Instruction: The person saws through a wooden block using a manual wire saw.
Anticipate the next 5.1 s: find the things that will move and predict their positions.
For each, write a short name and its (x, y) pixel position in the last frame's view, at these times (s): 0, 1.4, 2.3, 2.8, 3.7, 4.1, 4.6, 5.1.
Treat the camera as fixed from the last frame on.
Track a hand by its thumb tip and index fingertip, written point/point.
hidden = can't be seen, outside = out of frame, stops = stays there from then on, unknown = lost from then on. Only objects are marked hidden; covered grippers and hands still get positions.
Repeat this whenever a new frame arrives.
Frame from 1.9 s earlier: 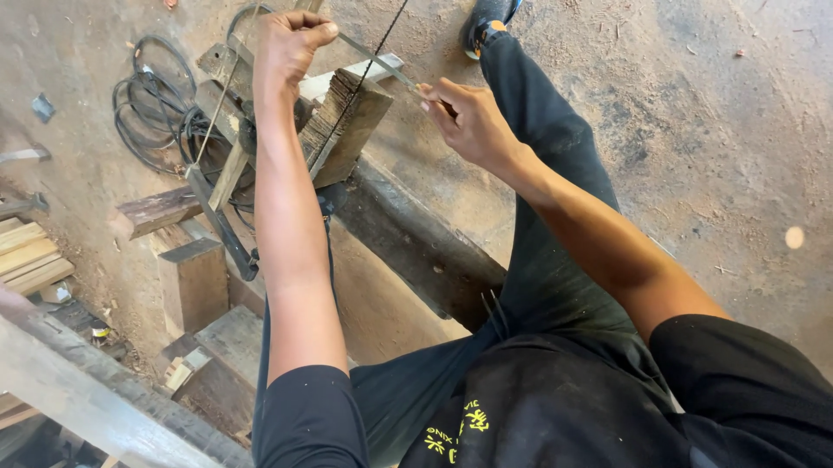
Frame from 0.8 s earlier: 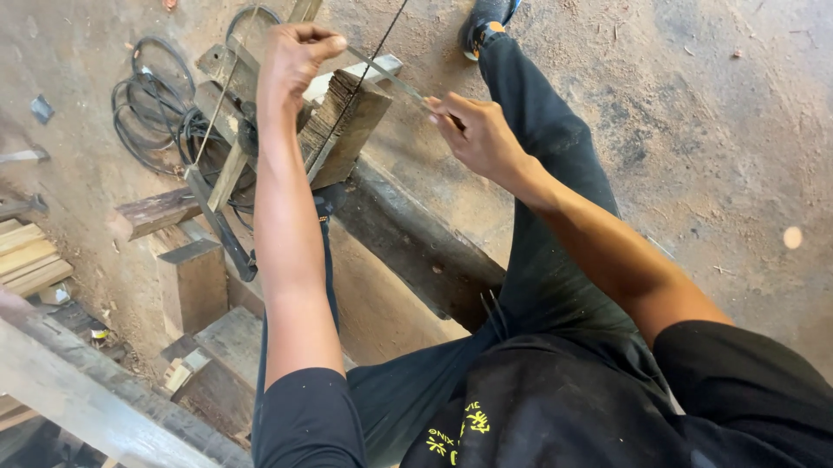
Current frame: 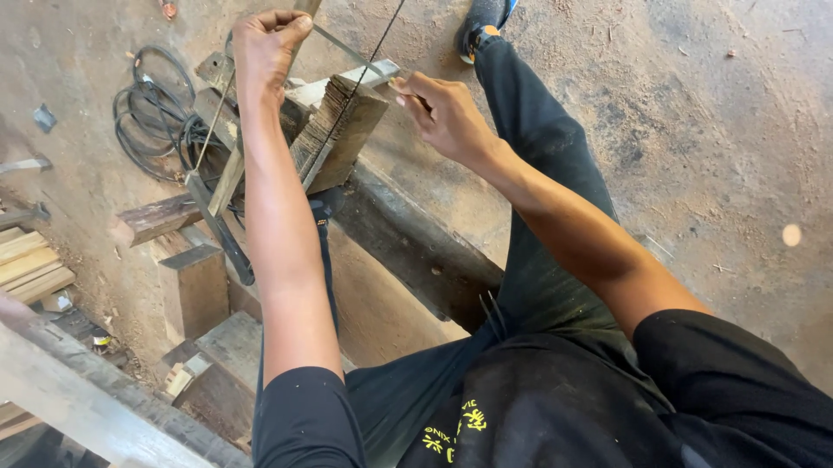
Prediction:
metal hand file: (358, 57) (374, 78) (351, 60) (396, 92) (351, 66) (401, 101) (357, 71) (368, 81)
left hand: (312, 29)/(309, 20) (329, 48)/(326, 38) (308, 32)/(307, 26) (351, 61)/(346, 51) (308, 36)/(305, 29) (355, 71)/(350, 64) (314, 42)/(310, 39) (326, 50)/(320, 44)
right hand: (396, 103)/(395, 93) (413, 119)/(411, 110) (388, 103)/(386, 94) (436, 131)/(434, 126) (393, 109)/(389, 98) (441, 142)/(440, 137) (395, 113)/(393, 104) (407, 122)/(405, 111)

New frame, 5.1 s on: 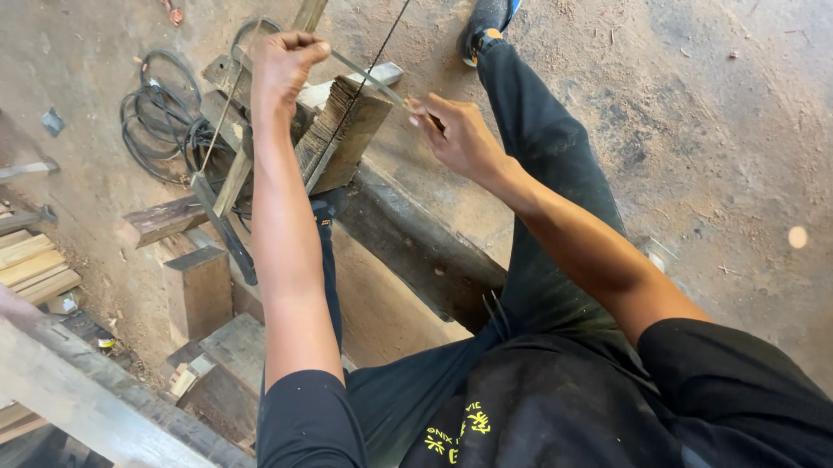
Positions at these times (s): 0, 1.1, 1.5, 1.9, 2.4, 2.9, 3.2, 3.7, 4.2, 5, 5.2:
metal hand file: (372, 81) (373, 85) (395, 101) (358, 76) (373, 84) (379, 91) (357, 78) (383, 102) (369, 90) (399, 111) (396, 109)
left hand: (330, 50)/(325, 45) (330, 56)/(325, 48) (351, 70)/(346, 65) (317, 49)/(314, 44) (329, 54)/(324, 47) (337, 61)/(332, 56) (315, 49)/(312, 43) (342, 72)/(337, 66) (325, 60)/(322, 56) (355, 80)/(351, 77) (353, 77)/(348, 74)
right hand: (410, 120)/(408, 109) (411, 126)/(407, 113) (434, 138)/(431, 134) (396, 116)/(397, 113) (410, 124)/(406, 113) (419, 129)/(418, 124) (395, 118)/(393, 109) (424, 142)/(420, 132) (408, 127)/(412, 129) (439, 150)/(437, 142) (436, 145)/(438, 144)

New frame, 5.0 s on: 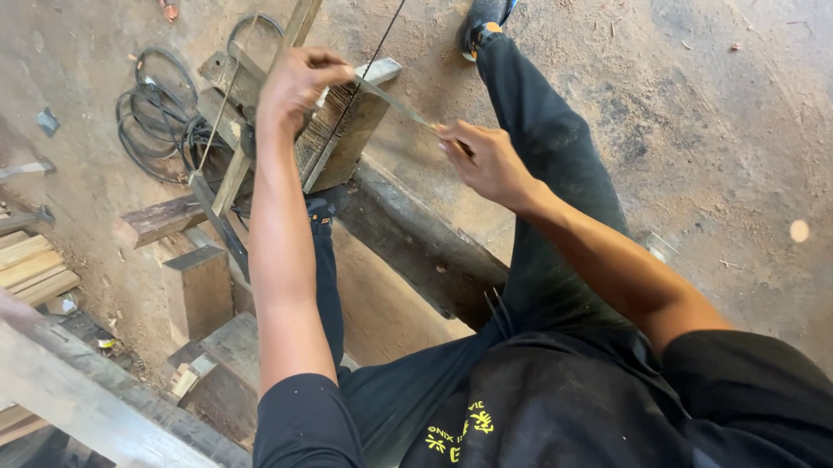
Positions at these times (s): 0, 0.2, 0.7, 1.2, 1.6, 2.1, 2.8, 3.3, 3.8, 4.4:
metal hand file: (397, 104) (394, 102) (348, 69) (366, 78) (369, 93) (375, 91) (388, 77) (391, 82) (385, 74) (354, 51)
left hand: (352, 73)/(348, 70) (350, 70)/(345, 67) (305, 43)/(302, 38) (203, 157)/(198, 157) (230, 217)/(238, 239) (231, 223)/(233, 242) (240, 124)/(238, 116) (346, 48)/(344, 40) (344, 48)/(341, 42) (315, 22)/(309, 13)
right hand: (438, 144)/(436, 136) (435, 138)/(437, 138) (387, 111)/(385, 101) (409, 118)/(408, 116) (408, 127)/(408, 129) (417, 129)/(415, 131) (429, 118)/(432, 121) (432, 121)/(434, 120) (425, 113)/(424, 109) (395, 94)/(395, 88)

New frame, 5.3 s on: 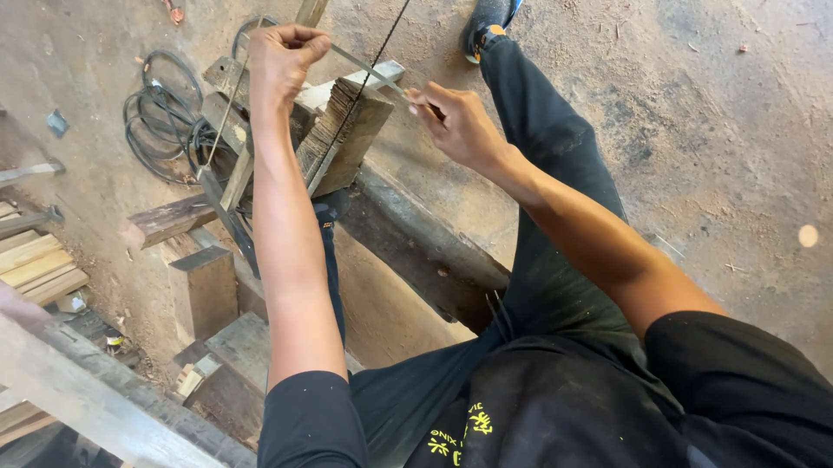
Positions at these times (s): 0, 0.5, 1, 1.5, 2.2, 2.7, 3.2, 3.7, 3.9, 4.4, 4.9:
metal hand file: (372, 72) (360, 62) (398, 88) (362, 67) (406, 98) (359, 70) (389, 93) (380, 83) (373, 79) (351, 67) (404, 107)
left hand: (331, 45)/(327, 37) (321, 35)/(315, 23) (354, 60)/(351, 54) (324, 40)/(319, 29) (360, 70)/(356, 63) (321, 44)/(316, 34) (346, 63)/(343, 53) (339, 58)/(335, 52) (332, 55)/(328, 47) (313, 41)/(308, 30) (360, 79)/(357, 72)
right hand: (410, 110)/(411, 104) (403, 105)/(404, 99) (437, 126)/(440, 124) (399, 106)/(399, 98) (444, 134)/(446, 134) (398, 110)/(398, 105) (429, 130)/(425, 124) (420, 120)/(424, 121) (412, 119)/(417, 118) (386, 107)/(385, 97) (445, 145)/(447, 143)

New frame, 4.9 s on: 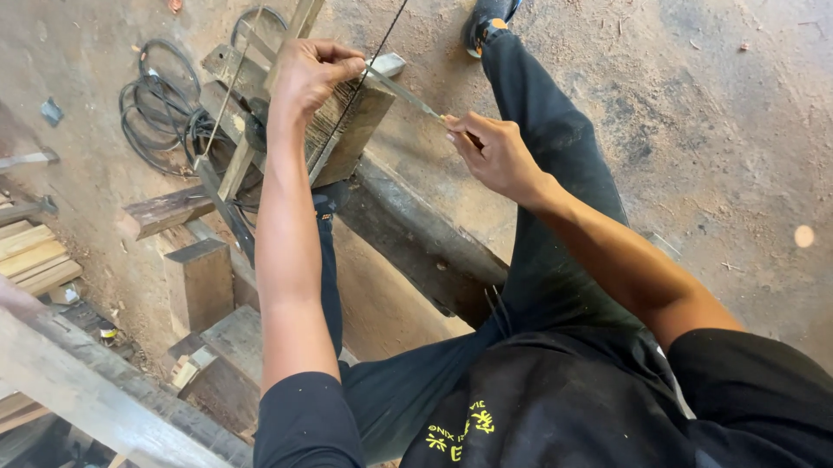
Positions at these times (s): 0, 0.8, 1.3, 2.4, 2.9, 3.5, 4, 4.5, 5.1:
metal hand file: (406, 95) (354, 57) (398, 91) (375, 79) (386, 85) (352, 59) (407, 100) (370, 77) (392, 97)
left hand: (362, 65)/(360, 58) (316, 30)/(311, 18) (356, 63)/(355, 59) (331, 51)/(328, 38) (345, 58)/(341, 50) (312, 33)/(309, 23) (361, 71)/(359, 62) (327, 47)/(324, 38) (352, 71)/(349, 61)
right hand: (447, 133)/(449, 132) (395, 100)/(394, 90) (439, 128)/(448, 132) (415, 119)/(412, 111) (427, 125)/(433, 129) (390, 105)/(388, 95) (446, 139)/(449, 137) (407, 115)/(408, 109) (434, 139)/(431, 132)

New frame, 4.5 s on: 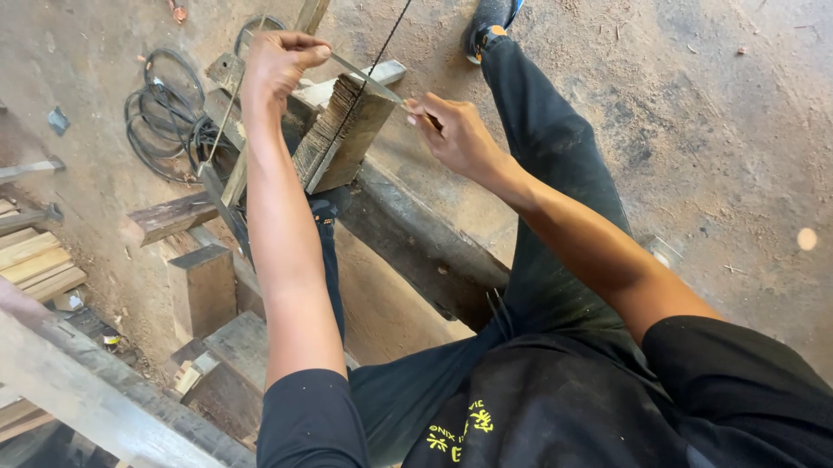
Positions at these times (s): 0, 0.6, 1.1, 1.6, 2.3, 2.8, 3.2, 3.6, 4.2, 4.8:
metal hand file: (371, 82) (392, 101) (374, 87) (355, 72) (381, 92) (360, 72) (360, 78) (378, 60) (374, 48) (379, 51)
wooden frame saw: (289, 72) (289, 72) (289, 72) (289, 72) (289, 72) (289, 72) (283, 83) (278, 97) (294, 58) (294, 58)
left hand: (328, 54)/(326, 45) (353, 76)/(350, 67) (332, 61)/(329, 54) (315, 44)/(311, 34) (342, 67)/(338, 59) (220, 147)/(196, 155) (251, 212)/(250, 228) (255, 206)/(258, 224) (241, 150)/(233, 153) (343, 15)/(333, 10)
right hand: (407, 119)/(408, 113) (434, 142)/(431, 135) (412, 125)/(417, 127) (395, 115)/(393, 103) (422, 129)/(428, 132) (400, 111)/(403, 115) (402, 112)/(405, 116) (411, 95)/(416, 102) (417, 87)/(424, 94) (413, 86)/(417, 89)

